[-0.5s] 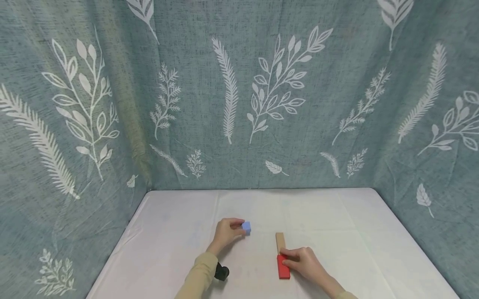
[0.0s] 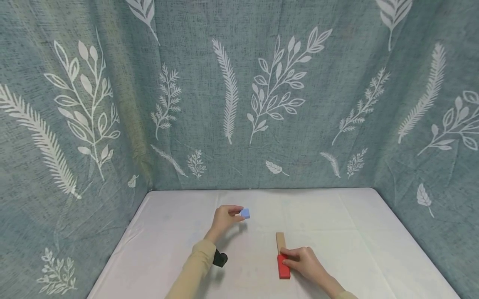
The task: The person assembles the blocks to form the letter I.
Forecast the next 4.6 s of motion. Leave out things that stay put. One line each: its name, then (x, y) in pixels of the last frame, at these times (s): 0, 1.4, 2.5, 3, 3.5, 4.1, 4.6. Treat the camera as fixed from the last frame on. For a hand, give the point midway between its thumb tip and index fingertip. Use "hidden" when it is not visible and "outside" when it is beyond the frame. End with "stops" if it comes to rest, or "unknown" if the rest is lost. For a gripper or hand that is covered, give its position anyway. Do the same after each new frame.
small blue cube block: (245, 213) (266, 207) (278, 212) (278, 218) (279, 223) stops
left hand: (235, 211) (255, 205) (266, 209) (267, 214) (268, 219) stops

